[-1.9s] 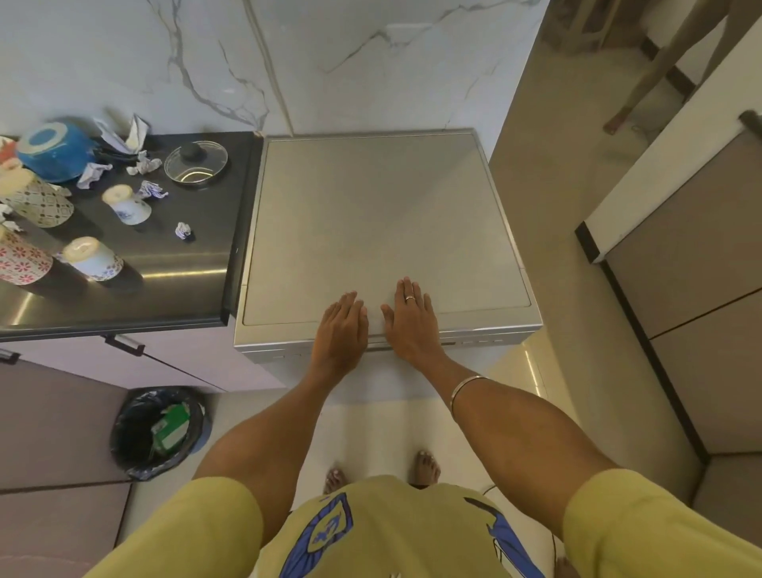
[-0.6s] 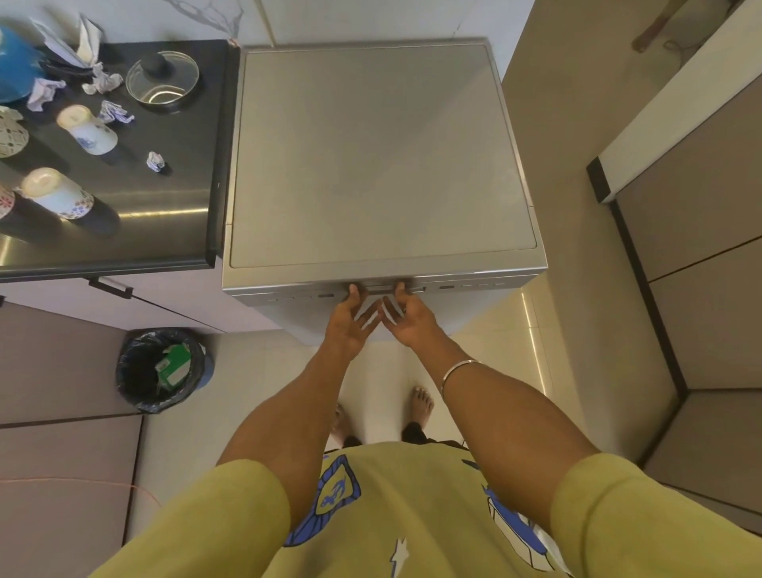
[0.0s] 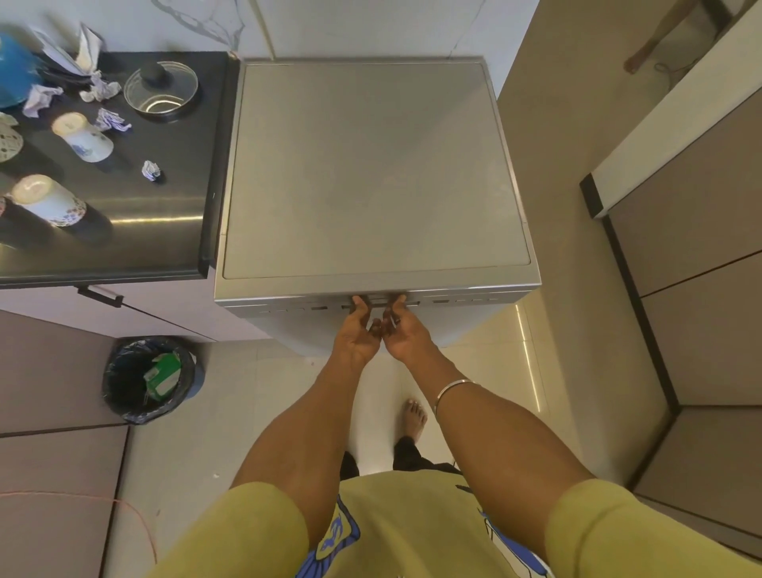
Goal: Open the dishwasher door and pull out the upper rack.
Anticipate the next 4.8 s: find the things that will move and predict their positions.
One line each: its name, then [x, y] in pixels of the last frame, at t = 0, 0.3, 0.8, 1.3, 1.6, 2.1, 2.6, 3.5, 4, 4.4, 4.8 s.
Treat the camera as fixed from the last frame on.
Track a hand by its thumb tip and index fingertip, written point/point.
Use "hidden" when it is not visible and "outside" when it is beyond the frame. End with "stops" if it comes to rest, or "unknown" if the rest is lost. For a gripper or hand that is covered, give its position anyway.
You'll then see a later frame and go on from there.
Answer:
stainless steel dishwasher door: [379, 322] [376, 320] [378, 324] [385, 329] [383, 334] [383, 349] [384, 397] [387, 434] [386, 427] [383, 422] [379, 423]
left hand: [363, 297]/[372, 299] [365, 297]/[368, 300] [366, 300]/[371, 308] [365, 301]/[337, 323] [366, 313]/[346, 308] [364, 356]/[354, 328] [356, 440]/[341, 399] [359, 550]/[349, 506] [364, 570]/[356, 532] outside/[358, 536] [365, 566]/[357, 530]
right hand: [395, 298]/[390, 302] [394, 297]/[387, 305] [392, 305]/[389, 308] [396, 315]/[407, 318] [395, 327]/[409, 302] [396, 359]/[409, 322] [413, 428]/[417, 391] [425, 538]/[418, 504] [418, 564]/[412, 527] [408, 576]/[409, 532] [404, 569]/[404, 526]

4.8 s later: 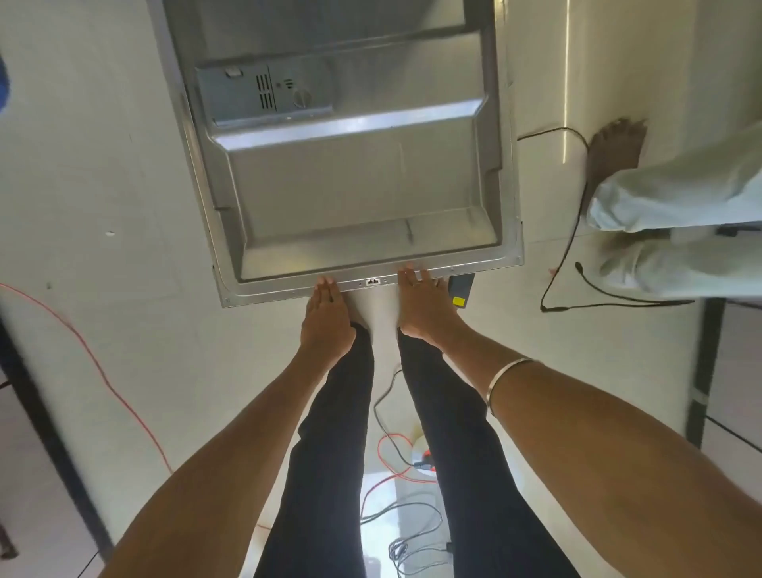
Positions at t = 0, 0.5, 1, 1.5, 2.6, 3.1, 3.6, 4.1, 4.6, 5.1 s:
left hand: [342, 320]/[324, 277] [341, 316]/[328, 273] [344, 300]/[330, 270] [338, 200]/[313, 171] outside outside outside outside outside outside
right hand: [403, 320]/[401, 267] [394, 319]/[399, 266] [397, 288]/[404, 255] [389, 191]/[410, 148] unknown

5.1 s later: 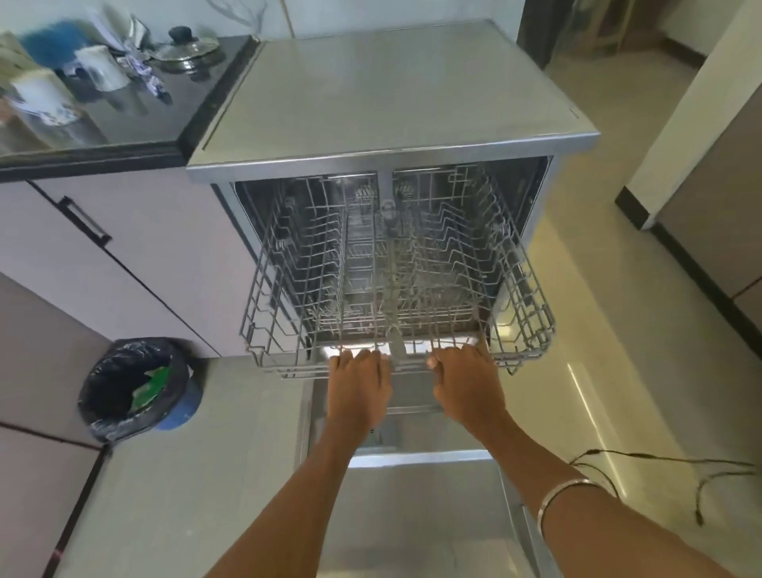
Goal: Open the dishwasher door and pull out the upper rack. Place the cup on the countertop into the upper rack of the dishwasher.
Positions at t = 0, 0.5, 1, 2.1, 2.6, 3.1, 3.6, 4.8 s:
grey wire upper dishwasher rack: [393, 274] [395, 325] [399, 343] stops
left hand: [379, 357]/[380, 373] [381, 453]/[386, 465] [386, 494]/[389, 492] [326, 493]/[300, 478] [283, 398]/[271, 402] [61, 417]/[53, 409] outside outside
right hand: [439, 367]/[439, 374] [449, 457]/[444, 466] [458, 504]/[448, 503] [431, 517]/[485, 473] [394, 368]/[438, 342] [165, 361]/[235, 326] outside outside/[8, 89]

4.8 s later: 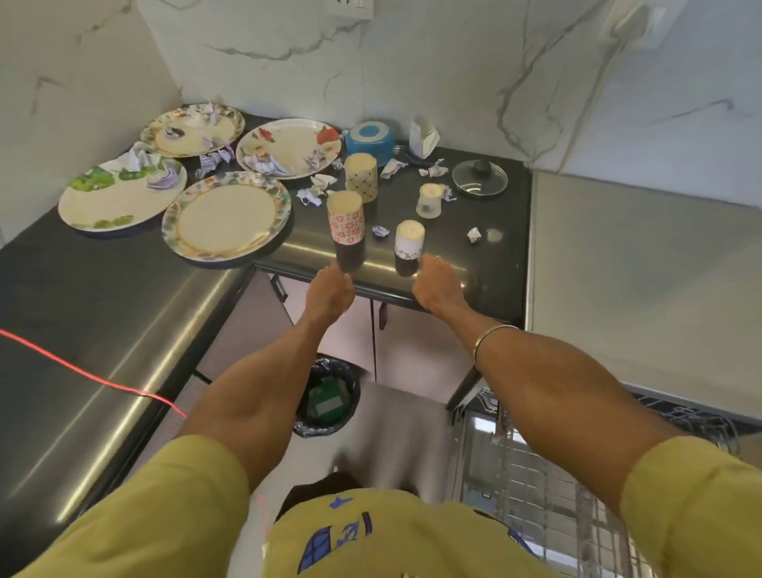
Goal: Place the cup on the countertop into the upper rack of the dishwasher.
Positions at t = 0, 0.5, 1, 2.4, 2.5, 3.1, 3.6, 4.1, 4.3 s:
tall mug with red flowers: [346, 218] [349, 216] [351, 217] [341, 256] [339, 262] [336, 333] [372, 400] [466, 530] outside
small white cup with patterned rim: [410, 240] [405, 232] [403, 235] [401, 258] [398, 264] [390, 353] [427, 435] outside outside
left hand: [345, 273]/[339, 278] [361, 213]/[321, 178] [365, 220]/[337, 190] [359, 259]/[328, 235] [355, 268]/[327, 240] [345, 349]/[327, 310] [386, 426]/[366, 370] outside/[463, 495] outside/[506, 546]
right hand: [426, 278]/[423, 269] [395, 237]/[410, 216] [395, 243]/[405, 223] [390, 269]/[403, 245] [385, 275]/[401, 251] [373, 367]/[397, 338] [403, 449]/[434, 421] outside outside

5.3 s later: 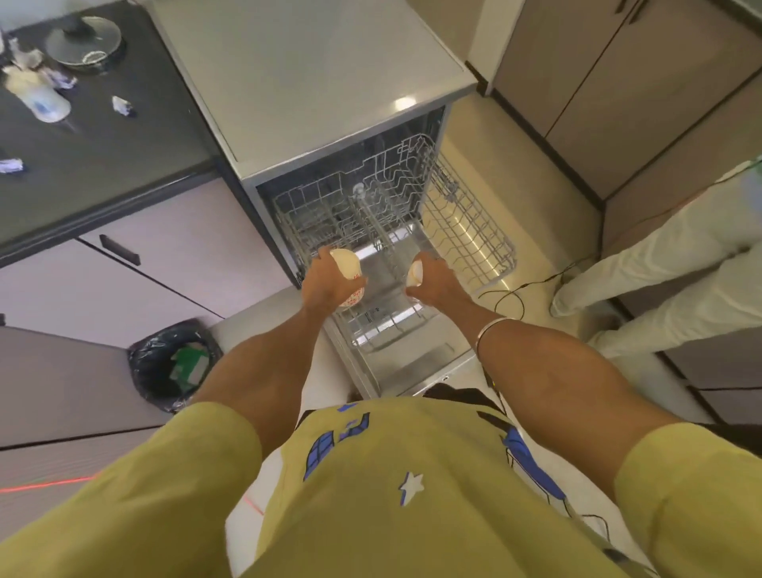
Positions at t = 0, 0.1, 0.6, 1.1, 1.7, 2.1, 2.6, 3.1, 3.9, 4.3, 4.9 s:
tall mug with red flowers: [345, 275] [342, 269] [338, 251] [323, 215] [314, 216] stops
small white cup with patterned rim: [416, 275] [412, 269] [399, 239] [381, 240] [330, 249] [322, 259] [328, 255] stops
left hand: [369, 282]/[328, 252] [365, 273]/[322, 247] [360, 246]/[316, 241] [346, 213]/[303, 208] [329, 221]/[300, 201] [319, 224]/[296, 201] [311, 239]/[295, 210] [322, 237]/[301, 213] [279, 265]/[275, 270] [207, 334]/[210, 330] [31, 407]/[32, 410]
right hand: [407, 293]/[417, 265] [402, 286]/[414, 256] [395, 255]/[401, 223] [385, 251]/[381, 223] [333, 257]/[330, 236] [324, 266]/[319, 243] [345, 251]/[334, 227] [340, 207]/[337, 204] [322, 224]/[321, 229] [258, 280]/[262, 280] [135, 339]/[136, 323]

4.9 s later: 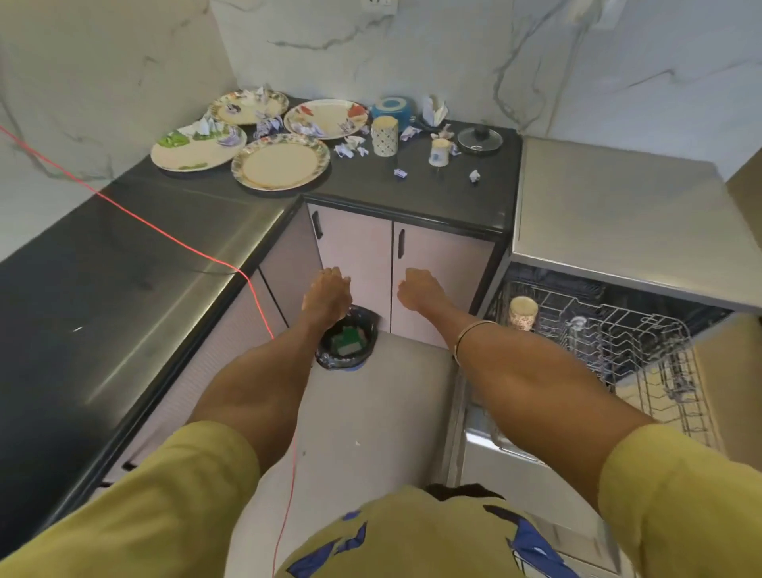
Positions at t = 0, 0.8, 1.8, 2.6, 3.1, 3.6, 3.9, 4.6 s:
tall cream mug with dotted lattice pattern: [385, 136] [385, 136] [388, 135] [396, 138] [394, 148] [379, 172] [377, 205] [412, 290]
small white cup with blue flower: [439, 153] [439, 153] [436, 151] [440, 148] [451, 167] [440, 188] [425, 226] [454, 329]
left hand: [343, 278]/[336, 281] [380, 159]/[376, 169] [398, 135]/[383, 117] [408, 140]/[390, 118] [407, 152]/[388, 128] [391, 176]/[372, 149] [384, 212]/[375, 185] [419, 303]/[417, 270]
right hand: [405, 287]/[407, 281] [438, 176]/[439, 176] [429, 152]/[438, 143] [435, 149]/[441, 141] [446, 167]/[453, 161] [434, 189]/[444, 181] [420, 227]/[432, 218] [439, 335]/[465, 321]

